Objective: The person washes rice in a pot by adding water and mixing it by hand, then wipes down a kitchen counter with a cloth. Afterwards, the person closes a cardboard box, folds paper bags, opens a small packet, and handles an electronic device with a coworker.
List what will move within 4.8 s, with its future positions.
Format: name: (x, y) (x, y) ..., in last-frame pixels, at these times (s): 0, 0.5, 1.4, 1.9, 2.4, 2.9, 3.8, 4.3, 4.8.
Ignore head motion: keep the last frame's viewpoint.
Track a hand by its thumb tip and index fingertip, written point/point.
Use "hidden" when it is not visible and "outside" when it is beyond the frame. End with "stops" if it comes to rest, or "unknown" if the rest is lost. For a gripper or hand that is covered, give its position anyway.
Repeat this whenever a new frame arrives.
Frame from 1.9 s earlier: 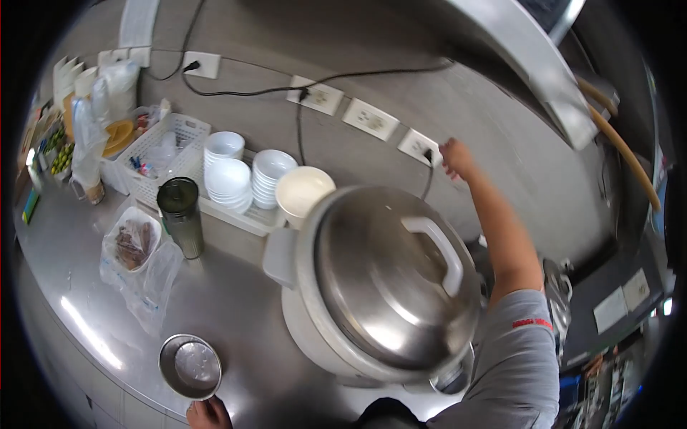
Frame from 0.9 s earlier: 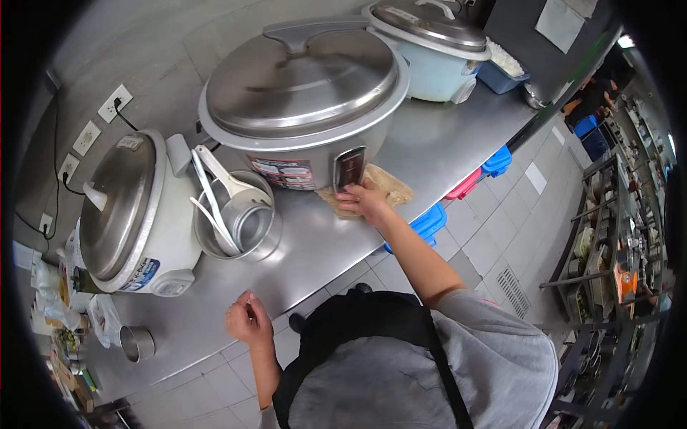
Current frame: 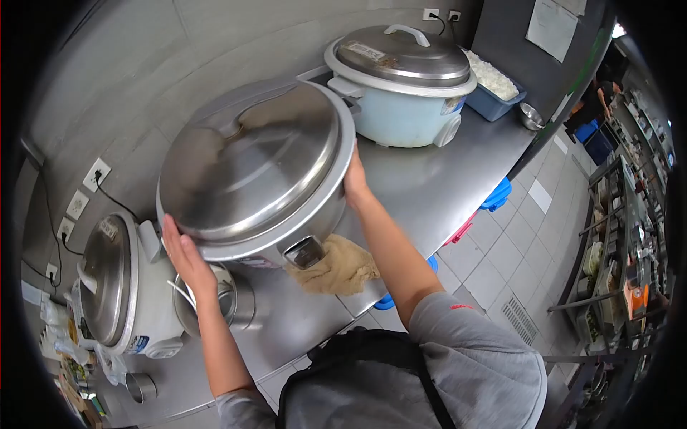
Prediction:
small steel pot: (141, 387) (141, 387) (141, 387) (141, 387) outside outside outside outside (460, 391)
tan wiping cloth: (336, 268) (336, 268) (286, 344) (197, 378) (124, 345) (127, 401) (183, 400) outside (464, 410)
left hand: (182, 237)/(169, 217) (186, 241)/(159, 226) (219, 330)/(176, 321) (147, 396)/(135, 402) outside outside outside outside (385, 394)/(383, 387)
right hand: (355, 140)/(341, 136) (336, 194)/(337, 177) (300, 352)/(284, 345) (208, 401)/(189, 386) (129, 358)/(121, 347) (134, 412)/(123, 399) (193, 412)/(181, 404) outside (482, 399)/(480, 390)

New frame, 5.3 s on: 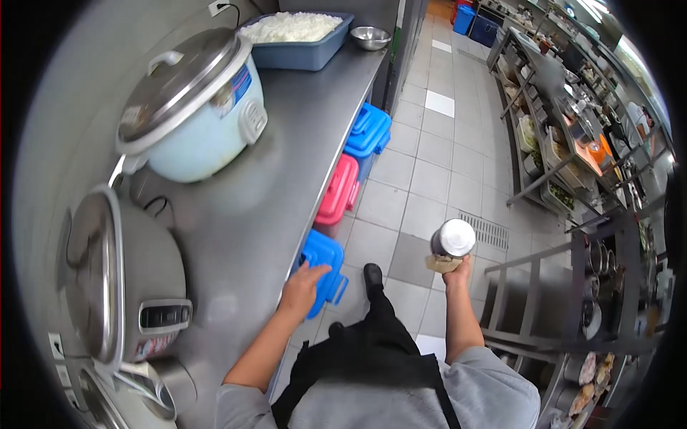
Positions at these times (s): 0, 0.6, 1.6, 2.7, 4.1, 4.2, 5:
tan wiping cloth: (443, 263) hidden (360, 225) outside outside (212, 423) (270, 168)
white rice paddle: (137, 385) (137, 385) (137, 385) (137, 385) (155, 382) (157, 381) (461, 145)
left hand: (320, 278)/(324, 270) (327, 235)/(330, 228) (327, 264)/(322, 252) outside (242, 425)/(209, 419) (247, 415)/(214, 408) (274, 178)/(248, 175)
right hand: (466, 253)/(456, 247) (347, 147)/(338, 149) (345, 234)/(343, 225) outside (186, 394)/(185, 388) (189, 392)/(189, 385) (462, 173)/(466, 177)

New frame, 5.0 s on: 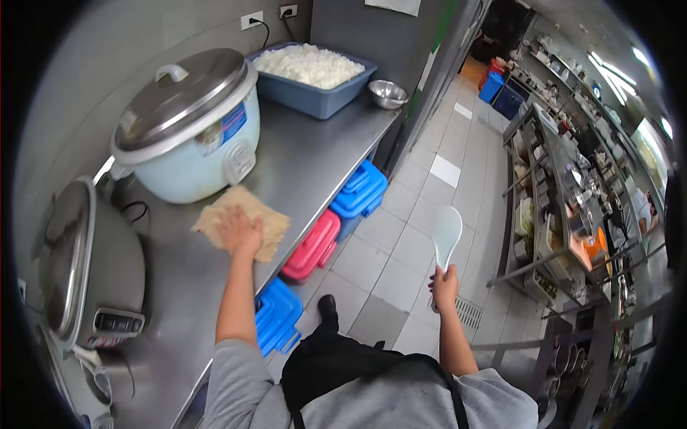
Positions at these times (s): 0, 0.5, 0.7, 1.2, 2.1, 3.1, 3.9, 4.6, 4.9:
tan wiping cloth: (242, 222) (345, 128) (363, 113) (377, 112) (342, 409) hidden hidden hidden hidden
white rice paddle: (445, 238) (393, 67) (368, 47) hidden hidden hidden hidden hidden hidden
left hand: (245, 230)/(222, 218) (361, 141)/(348, 124) (380, 129)/(368, 114) (393, 132)/(383, 115) (362, 384)/(341, 391) outside outside unknown
right hand: (438, 269)/(441, 273) (412, 93)/(410, 82) (385, 61)/(382, 58) (361, 59)/(360, 60) (303, 382)/(299, 391) unknown

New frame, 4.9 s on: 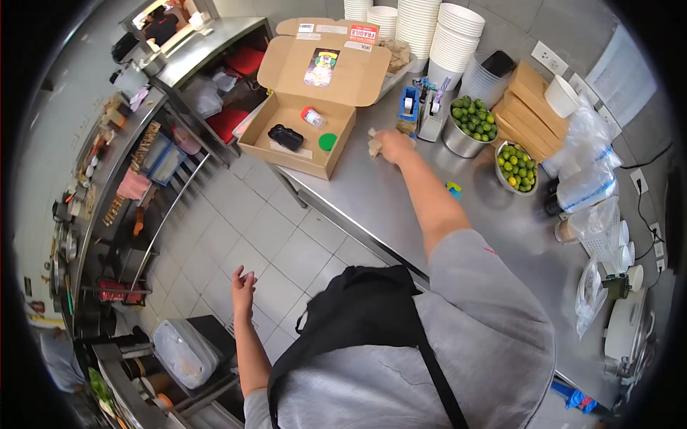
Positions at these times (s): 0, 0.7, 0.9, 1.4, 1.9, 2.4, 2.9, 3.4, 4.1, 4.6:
tan wiping cloth: (382, 142) (411, 332) (447, 273) (378, 183) stops
cardboard box with hinged lid: (308, 110) (317, 111) (314, 110) (297, 120) (308, 115) (300, 145) (304, 150) (299, 153) (368, 268) (348, 311)
left hand: (251, 274)/(242, 267) (270, 54)/(267, 59) (270, 56)/(274, 55) (239, 87)/(245, 79) (249, 90)/(253, 75) (239, 115)/(250, 111) (240, 151)/(240, 130) (233, 162)/(236, 141) (211, 211)/(266, 202) (270, 270)/(296, 282)
right hand: (380, 149)/(379, 135) (410, 317)/(413, 314) (426, 270)/(441, 258) (378, 115)/(387, 117) (354, 87)/(350, 96) (345, 117)/(336, 129) (318, 157)/(346, 149) (310, 166)/(334, 164) (350, 380)/(387, 371) (347, 412)/(380, 406)

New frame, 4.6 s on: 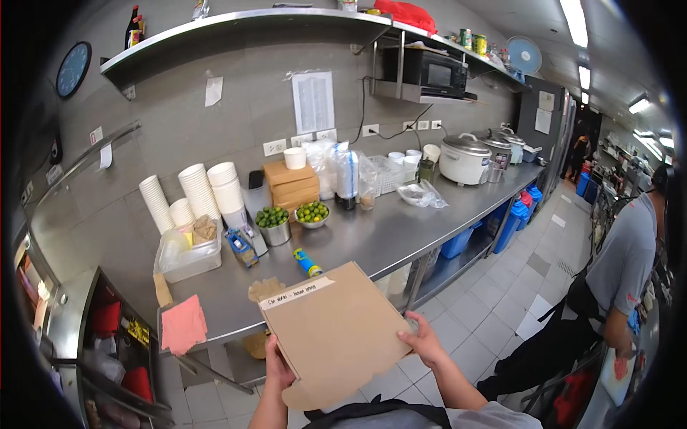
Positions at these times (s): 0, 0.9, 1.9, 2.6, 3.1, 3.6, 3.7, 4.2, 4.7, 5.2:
cardboard box with hinged lid: (335, 337) (362, 287) (419, 86) (348, 12) hidden hidden hidden hidden hidden hidden
left hand: (272, 336)/(290, 332) (289, 282)/(308, 278) (361, 232)/(359, 233) (368, 255)/(362, 255) unknown
right hand: (400, 330)/(405, 314) (417, 300)/(398, 305) (450, 101)/(442, 91) (380, 4)/outside unknown

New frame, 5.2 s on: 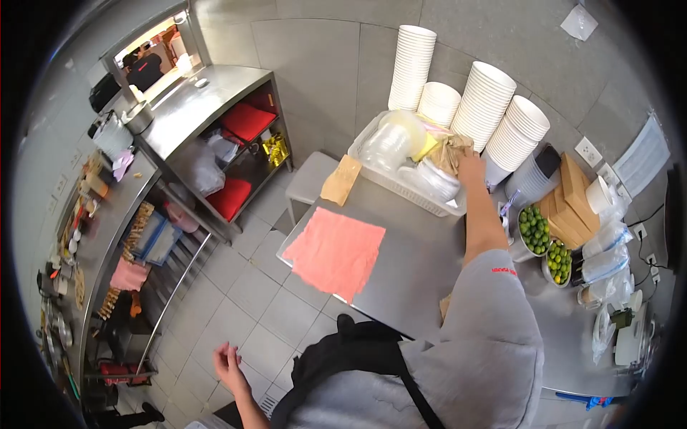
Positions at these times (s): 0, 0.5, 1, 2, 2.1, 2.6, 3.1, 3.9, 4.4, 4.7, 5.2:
brown paper bag: (453, 153) (453, 172) (401, 234) (408, 244) (399, 239) (397, 263) (404, 269) (430, 286) (421, 285) (416, 258) (467, 138)
left hand: (231, 349)/(229, 345) (444, 175)/(439, 160) (355, 220)/(362, 213) (375, 259)/(412, 227) (382, 274)/(422, 248) (366, 264)/(397, 240) (363, 255)/(387, 225) (394, 273)/(420, 240) (398, 252)/(407, 237) (383, 230)/(394, 215) (451, 151)/(438, 138)
right hand: (464, 162)/(462, 158) (463, 168)/(471, 179) (437, 263)/(442, 268) (417, 264)/(415, 237) (399, 273)/(398, 252) (378, 259)/(379, 243) (389, 261)/(391, 245) (417, 268)/(424, 250) (424, 274)/(428, 259) (433, 293)/(436, 279) (477, 330)/(503, 331)

